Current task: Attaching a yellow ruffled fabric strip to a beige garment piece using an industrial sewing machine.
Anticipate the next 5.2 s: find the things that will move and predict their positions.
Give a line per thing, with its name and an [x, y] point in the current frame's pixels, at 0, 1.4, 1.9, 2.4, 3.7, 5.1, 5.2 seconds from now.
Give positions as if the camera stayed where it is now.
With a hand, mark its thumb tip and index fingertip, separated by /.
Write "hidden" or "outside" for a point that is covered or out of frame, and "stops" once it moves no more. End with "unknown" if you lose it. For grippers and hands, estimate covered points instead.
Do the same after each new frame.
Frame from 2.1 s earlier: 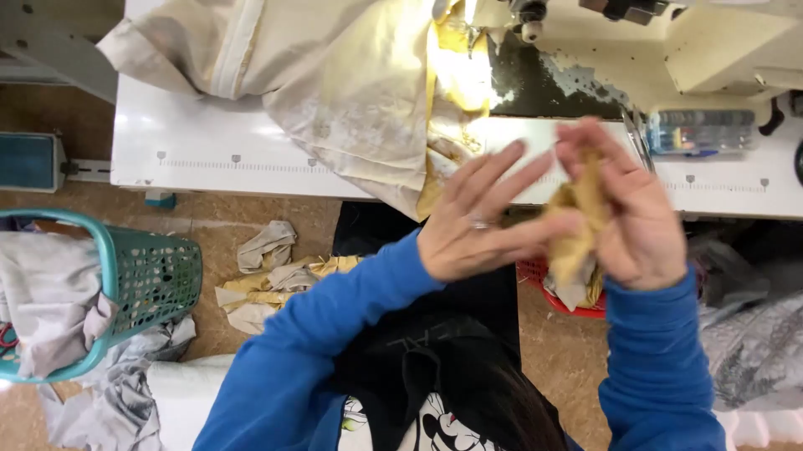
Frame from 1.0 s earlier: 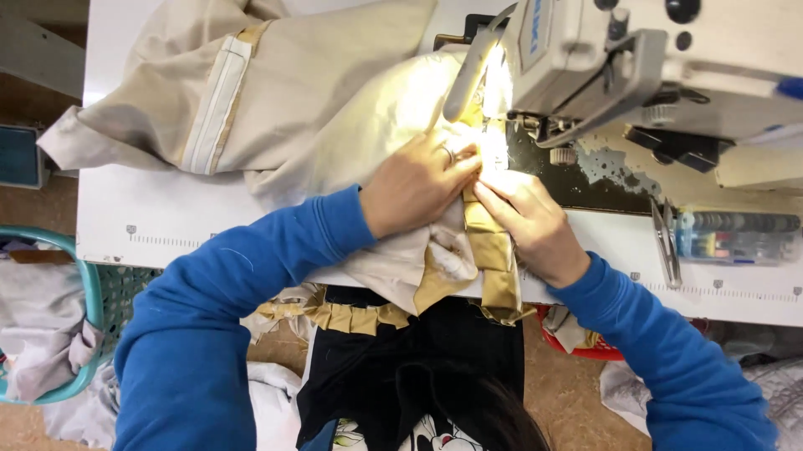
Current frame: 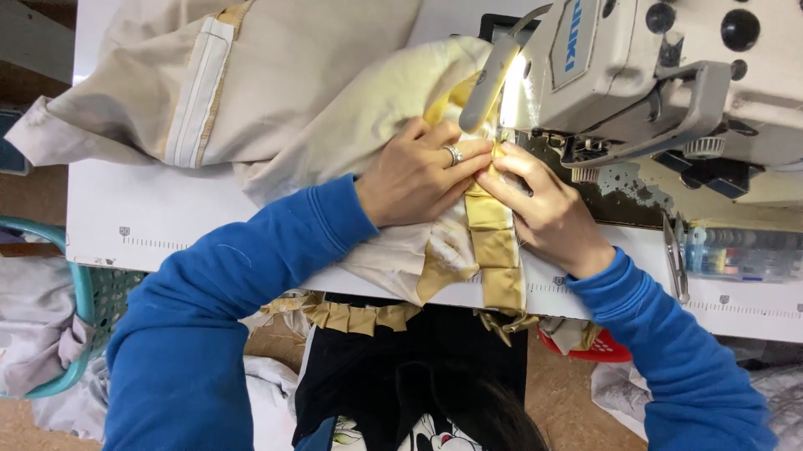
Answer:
yellow ruffled fabric strip: [494, 244] [589, 236] [471, 255] [470, 263] [591, 296] [477, 269] [474, 283]
beige garment piece: [289, 106] [288, 142] [305, 161] [302, 150] [291, 154] [307, 167] [302, 168]
left hand: [474, 174]/[491, 158] [401, 297]/[398, 292] [455, 335]/[456, 330] [482, 227]/[485, 209] [392, 361]/[383, 342] [464, 307]/[454, 294] [474, 246]/[482, 227]
right hand: [506, 191]/[479, 176] [600, 216]/[599, 199] [486, 281]/[461, 276] [479, 274]/[464, 262] [592, 258]/[614, 245] [480, 301]/[476, 288] [480, 298]/[477, 284]

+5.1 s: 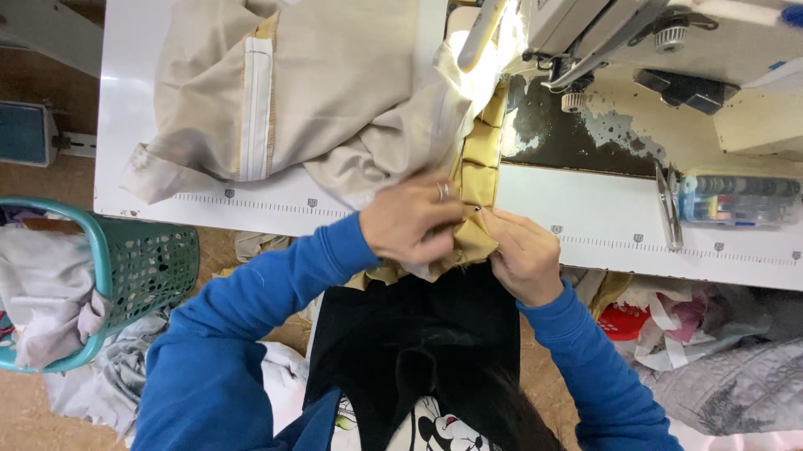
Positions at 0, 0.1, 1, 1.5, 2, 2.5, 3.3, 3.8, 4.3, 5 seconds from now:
yellow ruffled fabric strip: [477, 200] [474, 214] [474, 199] [568, 188] [495, 224] [468, 218] [479, 198] [569, 236] [485, 235] [469, 222]
beige garment piece: [320, 100] [316, 100] [293, 51] [278, 94] [292, 122] [291, 116] [266, 55] [272, 106] [291, 124] [286, 113]
left hand: [465, 235]/[455, 227] [473, 176]/[481, 160] [435, 121]/[423, 107] [365, 211]/[387, 190] [462, 270]/[471, 262] [452, 227]/[448, 219] [452, 144]/[389, 89] [417, 229]/[419, 226] [458, 269]/[456, 263] [476, 175]/[478, 160]
right hand: [480, 231]/[476, 220] [480, 229]/[477, 217] [486, 182]/[472, 175] [606, 172]/[589, 161] [520, 238]/[514, 214] [469, 232]/[466, 221] [486, 177]/[480, 170] [598, 219]/[587, 190] [499, 277]/[485, 238] [479, 229]/[469, 221]

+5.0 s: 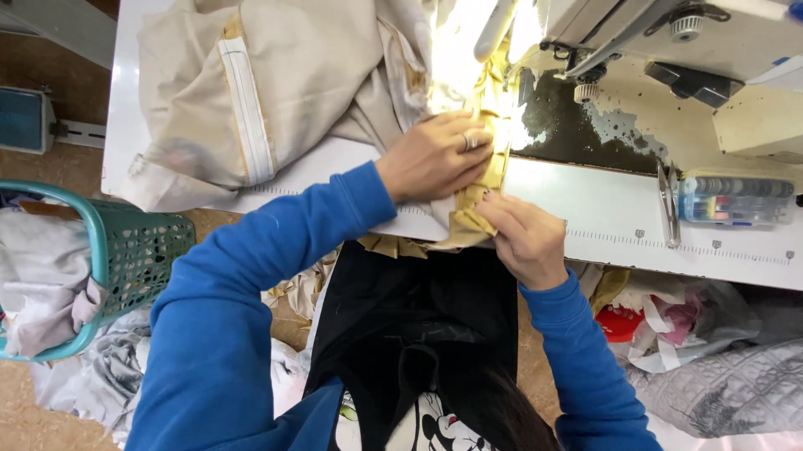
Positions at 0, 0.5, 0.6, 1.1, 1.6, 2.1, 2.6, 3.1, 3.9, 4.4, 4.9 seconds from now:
yellow ruffled fabric strip: [477, 207] [476, 178] [477, 179] [566, 256] [566, 251] [569, 230] [573, 222] [566, 234] [495, 198] [479, 201] [479, 200]
beige garment piece: [301, 94] [295, 58] [286, 43] [271, 40] [258, 31] [315, 51] [254, 55] [298, 99] [314, 105] [318, 110] [311, 104]
left hand: [484, 162]/[487, 147] [494, 100]/[475, 69] [479, 113]/[457, 67] [435, 132]/[420, 107] [378, 74]/[386, 62] [337, 41]/[335, 30] [379, 142]/[428, 76] [460, 215]/[472, 209] [482, 230]/[483, 224] [465, 234]/[453, 243] [491, 152]/[489, 141]
right hand: [487, 214]/[477, 206] [502, 166]/[485, 153] [493, 165]/[484, 155] [587, 245]/[591, 199] [579, 226]/[584, 218] [589, 210]/[590, 204] [603, 208]/[619, 199] [607, 231]/[594, 202] [516, 231]/[513, 212] [478, 234]/[473, 220] [487, 226]/[478, 212]

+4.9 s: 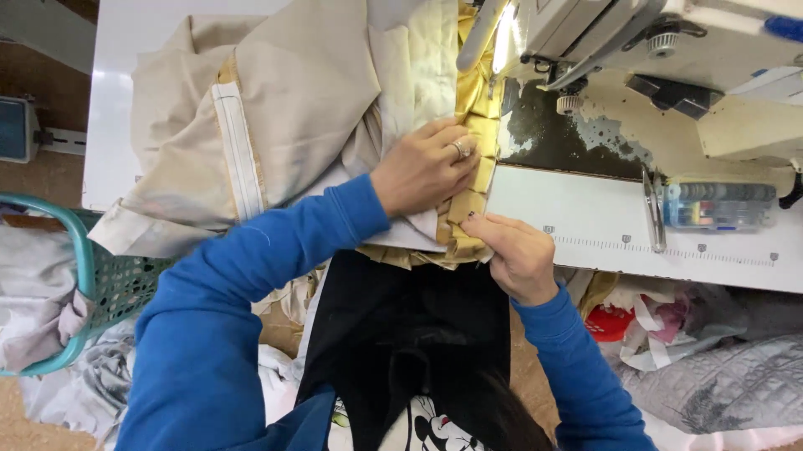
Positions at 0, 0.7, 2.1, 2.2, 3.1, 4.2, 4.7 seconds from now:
yellow ruffled fabric strip: [467, 213] [466, 191] [475, 216] [465, 218] [464, 197] [474, 212] [467, 206]
beige garment piece: [295, 119] [258, 69] [296, 135] [296, 135] [287, 103] [303, 117] [306, 125]
left hand: [478, 165]/[476, 153] [444, 142]/[423, 119] [454, 250]/[456, 251] [457, 251]/[457, 255] [477, 134]/[472, 116] [463, 221]/[461, 218] [451, 223]/[446, 217]
right hand: [474, 240]/[466, 225] [500, 187]/[469, 174] [473, 246]/[481, 207] [457, 238]/[463, 217] [494, 182]/[473, 170] [476, 234]/[477, 198] [458, 221]/[460, 201]

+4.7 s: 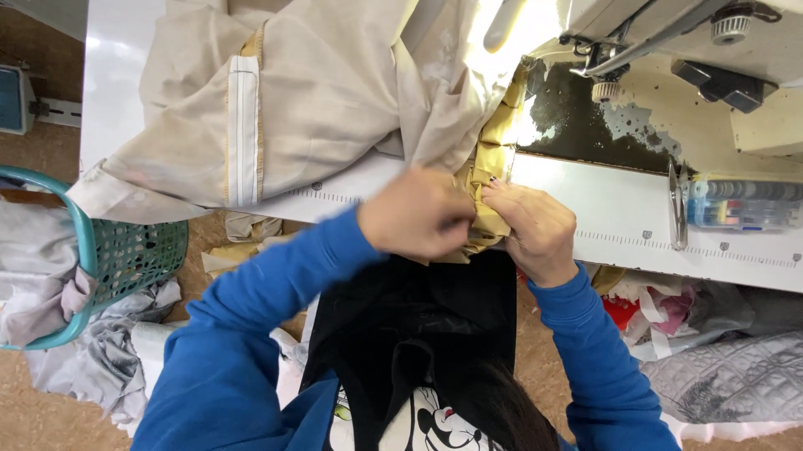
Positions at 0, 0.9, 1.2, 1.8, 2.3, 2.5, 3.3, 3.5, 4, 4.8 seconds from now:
yellow ruffled fabric strip: [489, 200] [493, 178] [493, 179] [501, 187] [484, 183] [485, 182] [492, 175] [517, 181] [489, 169] [483, 161]
beige garment piece: [320, 106] [306, 68] [266, 55] [298, 91] [293, 80] [296, 74] [289, 76] [295, 74] [303, 67] [294, 62]
metal thread snips: [678, 205] [678, 205] [678, 205] [678, 205] [678, 205] [678, 205] [678, 205] [678, 205] [684, 180] [640, 176]
clear plastic bobbin box: [745, 205] [745, 205] [745, 205] [745, 205] [745, 205] [745, 205] [745, 205] [745, 205] [776, 209] [759, 206]
left hand: [471, 217]/[465, 210] [502, 96]/[470, 80] [473, 160]/[391, 120] [494, 205]/[485, 202] [485, 132]/[486, 125] [498, 123]/[493, 118] [481, 54]/[473, 72] [500, 93]/[479, 107] [518, 120]/[495, 104] [520, 112]/[491, 91]
right hand: [480, 216]/[482, 195] [511, 163]/[496, 146] [511, 161]/[499, 144] [498, 179]/[495, 156] [485, 177]/[486, 158] [491, 172]/[491, 156] [524, 154]/[502, 140] [520, 161]/[527, 146] [660, 179]/[681, 165] [637, 184]/[652, 164]

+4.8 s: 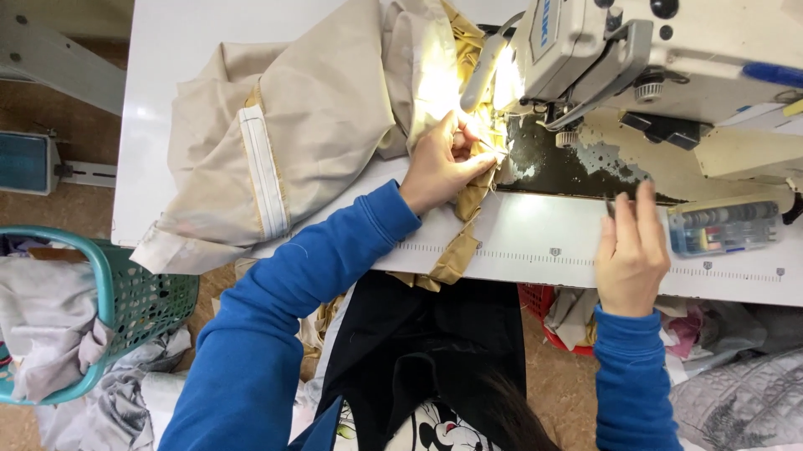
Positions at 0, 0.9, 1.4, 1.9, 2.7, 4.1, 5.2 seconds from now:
metal thread snips: [615, 207] [490, 148] [492, 148] [492, 144] [511, 137] [524, 146] [512, 152]
left hand: [497, 159]/[470, 144] [492, 157]/[474, 139] [492, 155]/[475, 138] [492, 157]/[475, 137] [484, 162]/[495, 138] [480, 168]/[489, 136] [491, 164]/[505, 123]
right hand: [611, 214]/[620, 196] [496, 168]/[509, 168] [500, 160]/[506, 157] [498, 153]/[496, 144] [510, 145]/[512, 140] [515, 136]/[514, 143] [500, 149]/[515, 152]

